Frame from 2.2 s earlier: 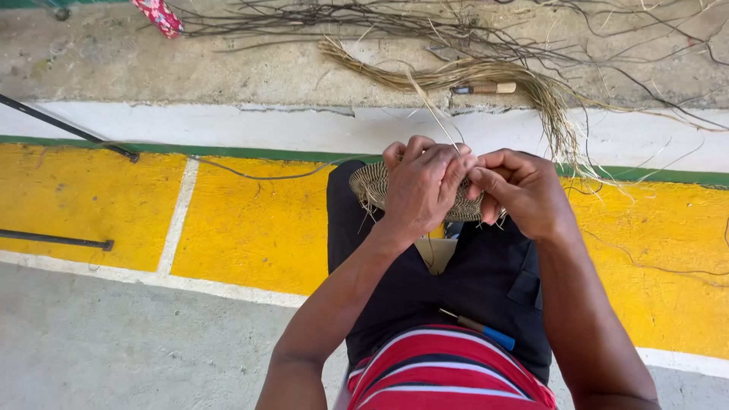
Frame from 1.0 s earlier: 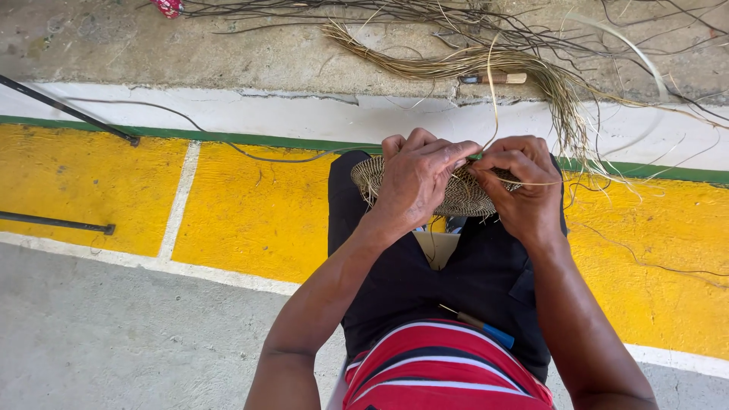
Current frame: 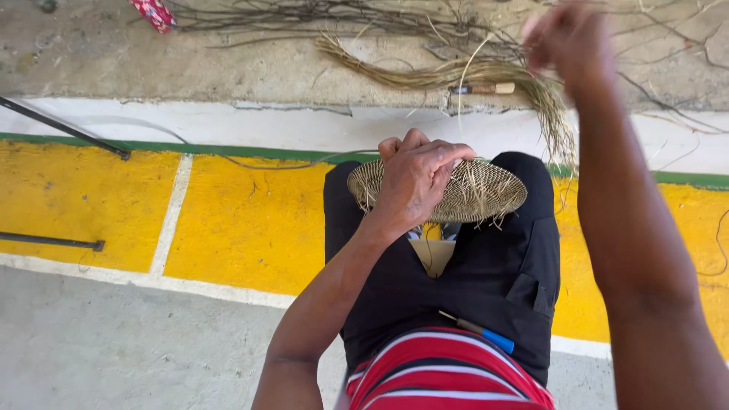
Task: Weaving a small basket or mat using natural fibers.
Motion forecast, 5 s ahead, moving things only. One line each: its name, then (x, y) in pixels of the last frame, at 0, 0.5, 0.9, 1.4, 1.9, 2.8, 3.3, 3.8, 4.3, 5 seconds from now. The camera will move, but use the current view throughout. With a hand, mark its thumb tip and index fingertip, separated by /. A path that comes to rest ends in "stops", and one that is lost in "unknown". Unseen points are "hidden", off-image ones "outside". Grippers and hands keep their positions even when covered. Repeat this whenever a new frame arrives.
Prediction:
round woven basket: (439, 190) (441, 186) (440, 186) (438, 184) (432, 180) (431, 177) (425, 176) (431, 181) (431, 193) (431, 181)
pale fiber strand: (465, 74) (486, 83) (512, 151) (450, 67) (498, 74) (591, 122) (464, 70) (495, 196) (523, 59) (480, 105)
long dark vine strand: (216, 154) (201, 124) (210, 116) (242, 128) (204, 125) (229, 123) (228, 111) (230, 143) (233, 176) (242, 143)
left hand: (458, 162)/(474, 155) (463, 161)/(479, 152) (460, 155)/(476, 146) (460, 150)/(472, 147) (452, 140)/(464, 137) (465, 133)/(461, 126) (448, 137)/(463, 121) (446, 154)/(468, 136) (443, 178)/(472, 156) (454, 144)/(459, 140)
right hand: (538, 23)/(532, 38) (511, 4)/(500, 30) (481, 118)/(476, 121) (452, 26)/(449, 46) (655, 82)/(674, 43) (523, 164)/(528, 159) (472, 147)/(479, 148) (492, 145)/(485, 135) outside/(558, 10) (466, 89)/(496, 106)

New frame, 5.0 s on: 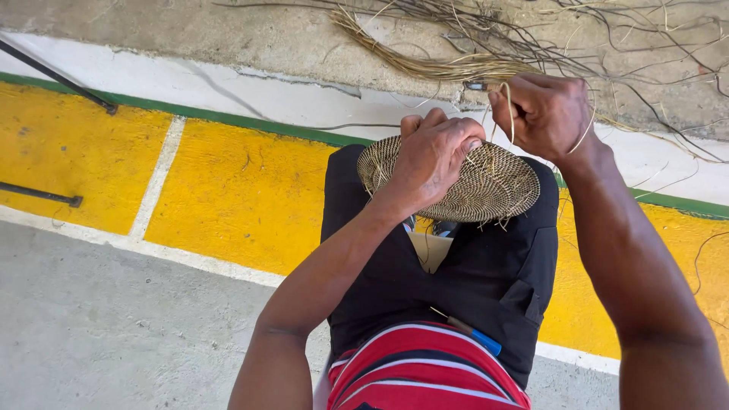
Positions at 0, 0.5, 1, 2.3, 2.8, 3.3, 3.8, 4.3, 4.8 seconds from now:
round woven basket: (449, 179) (451, 179) (458, 184) (455, 185) (451, 184) (450, 182) (451, 183) (450, 182) (454, 199)
pale fiber strand: (508, 108) (497, 87) (495, 103) hidden (493, 126) (471, 84) (480, 61) (479, 70) (491, 219)
long dark vine strand: (262, 116) (219, 107) (257, 135) (229, 101) (241, 97) (239, 90) (234, 95) (232, 113) (237, 163)
left hand: (477, 145)/(483, 141) (473, 146)/(491, 128) (477, 162)/(496, 150) (468, 154)/(485, 147) (480, 156)/(483, 149) (477, 145)/(476, 144) (466, 153)/(476, 144) (469, 152)/(467, 143) (461, 190)/(457, 171)
right hand: (497, 91)/(524, 112) (500, 124)/(529, 148) (526, 39)/(512, 71) (684, 2)/(673, 9) (488, 168)/(485, 167) (527, 203)/(515, 197) (509, 174)/(523, 172) (489, 165)/(496, 163) (485, 173)/(474, 161)

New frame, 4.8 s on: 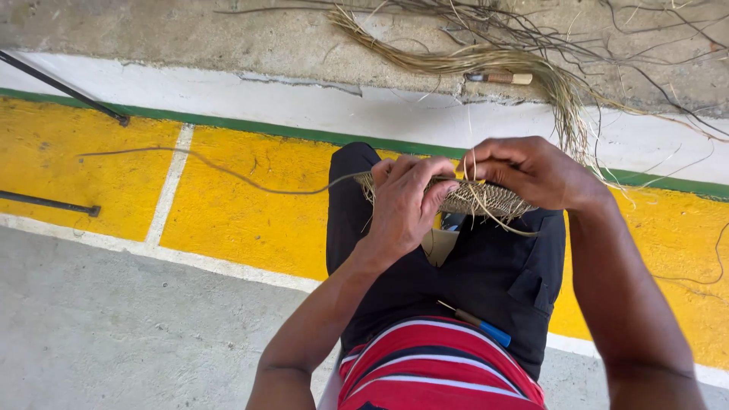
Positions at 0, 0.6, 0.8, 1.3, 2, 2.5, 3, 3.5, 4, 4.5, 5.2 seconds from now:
round woven basket: (450, 195) (449, 187) (450, 179) (451, 178) (451, 175) (453, 175) (449, 174) (440, 173) stops
pale fiber strand: (490, 213) (511, 156) (520, 137) (497, 101) (483, 85) (488, 92) (469, 92) (447, 92) (472, 91) (541, 79) (541, 97)
long dark vine strand: (228, 172) (246, 169) (224, 116) (225, 104) (216, 114) (240, 115) (217, 111) (220, 116) (227, 108) (205, 105) (230, 122)
left hand: (456, 185)/(451, 166) (454, 176)/(461, 163) (464, 151)/(468, 147) (466, 150)/(480, 131) (462, 145)/(484, 135) (468, 137)/(485, 132) (459, 133)/(474, 127) (464, 134)/(468, 113) (466, 129)/(466, 122) (451, 136)/(451, 128) (454, 146)/(457, 138)
right hand: (481, 165)/(469, 154) (527, 93)/(531, 95) (479, 134)/(483, 121) (486, 129)/(521, 147) (515, 29)/(503, 29) (504, 35)/(513, 70) unknown

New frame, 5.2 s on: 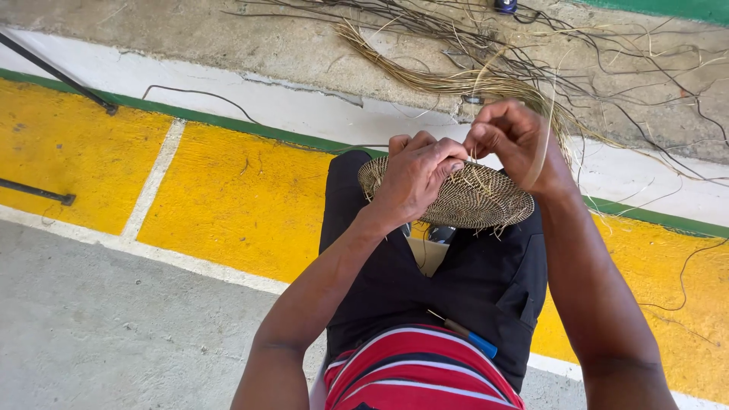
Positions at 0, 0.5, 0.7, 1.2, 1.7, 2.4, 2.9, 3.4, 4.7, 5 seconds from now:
pale fiber strand: (547, 125) (574, 158) (566, 175) (567, 208) (537, 98) (504, 127) (517, 123) (573, 87) (497, 91) (495, 87)
long dark vine strand: (251, 118) (265, 86) (295, 89) (294, 112) (286, 103) (261, 81) (263, 93) (253, 75) (245, 75) (244, 83)
left hand: (463, 163)/(466, 155) (486, 161)/(488, 157) (489, 161)/(490, 164) (476, 172)/(507, 167) (479, 173)/(502, 172) (480, 164)/(502, 160) (489, 171)/(511, 166) (478, 161)/(494, 155) (478, 169)/(470, 157) (476, 175)/(471, 158)
right hand: (479, 129)/(473, 119) (527, 115)/(529, 123) (541, 123)/(546, 127) (531, 154)/(525, 144) (572, 76)/(564, 87) (534, 98)/(523, 86) (571, 15)/(552, 40) outside (515, 183)/(526, 179) (499, 176)/(509, 174)

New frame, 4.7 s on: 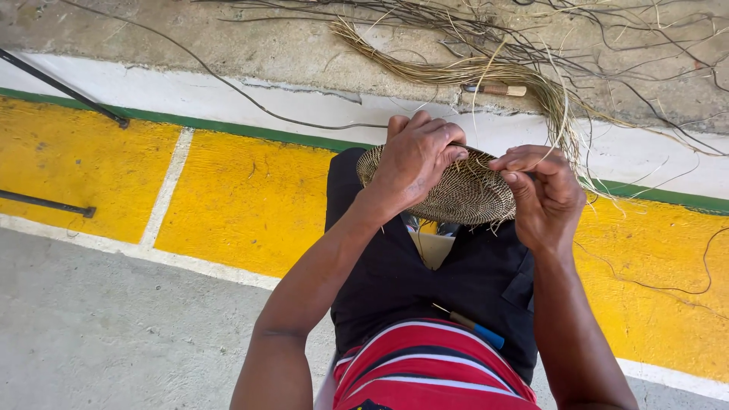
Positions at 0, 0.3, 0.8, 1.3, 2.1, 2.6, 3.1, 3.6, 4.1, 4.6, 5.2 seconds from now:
round woven basket: (444, 183) (444, 184) (442, 192) (443, 194) (450, 194) (448, 193) (447, 191) (454, 191) (451, 200) (435, 206) (435, 210)
pale fiber strand: (481, 80) (479, 76) (522, 171) (494, 234) (493, 213) (495, 214) (485, 181) (518, 78) (520, 130) (539, 150) (514, 144)
long dark vine strand: (228, 83) (227, 91) (228, 139) (227, 103) (240, 114) (231, 103) (245, 103) (249, 92) (223, 134) (259, 153) (271, 103)
left hand: (468, 160)/(461, 148) (467, 166)/(461, 149) (463, 180)/(467, 164) (462, 175)/(469, 168) (465, 180)/(487, 167) (466, 176)/(486, 165) (470, 171)/(486, 160) (469, 175)/(486, 170) (466, 190)/(480, 163) (409, 207)/(409, 192) (427, 180)/(421, 169)
right hand: (506, 172)/(516, 168) (490, 166)/(499, 163) (495, 166)/(492, 157) (495, 137)/(500, 144) (562, 49)/(553, 62) (493, 140)/(487, 136) (497, 138)/(488, 132) (510, 21)/(498, 39) (483, 199)/(487, 180) (476, 226)/(472, 210) (475, 221)/(470, 208)

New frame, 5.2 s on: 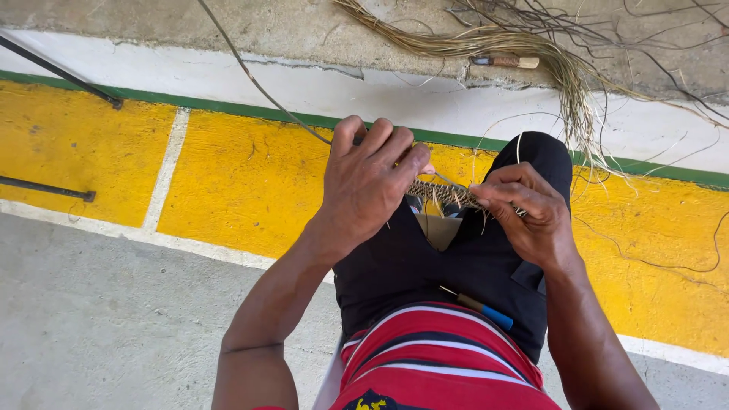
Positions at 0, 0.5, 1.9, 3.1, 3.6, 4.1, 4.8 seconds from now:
round woven basket: (439, 194) (446, 193) (454, 159) (450, 152) (449, 151) (445, 154) (451, 162)
pale fiber strand: (524, 120) (526, 131) (517, 119) (530, 48) (526, 29) (521, 35) (512, 191)
long dark vine strand: (256, 83) (260, 172) (233, 83) (245, 39) (248, 36) (251, 40) (243, 61)
left hand: (429, 163)/(422, 151) (440, 208)/(434, 185) (482, 116)/(495, 109) (482, 105)/(498, 101) (482, 110)/(501, 105) (479, 112)/(497, 104) (478, 131)/(508, 124)
right hand: (481, 204)/(475, 191) (480, 216)/(477, 195) (509, 91)/(494, 101) (589, 116)/(629, 98) (523, 118)/(537, 113) (494, 117)/(504, 110) (517, 116)/(511, 106)

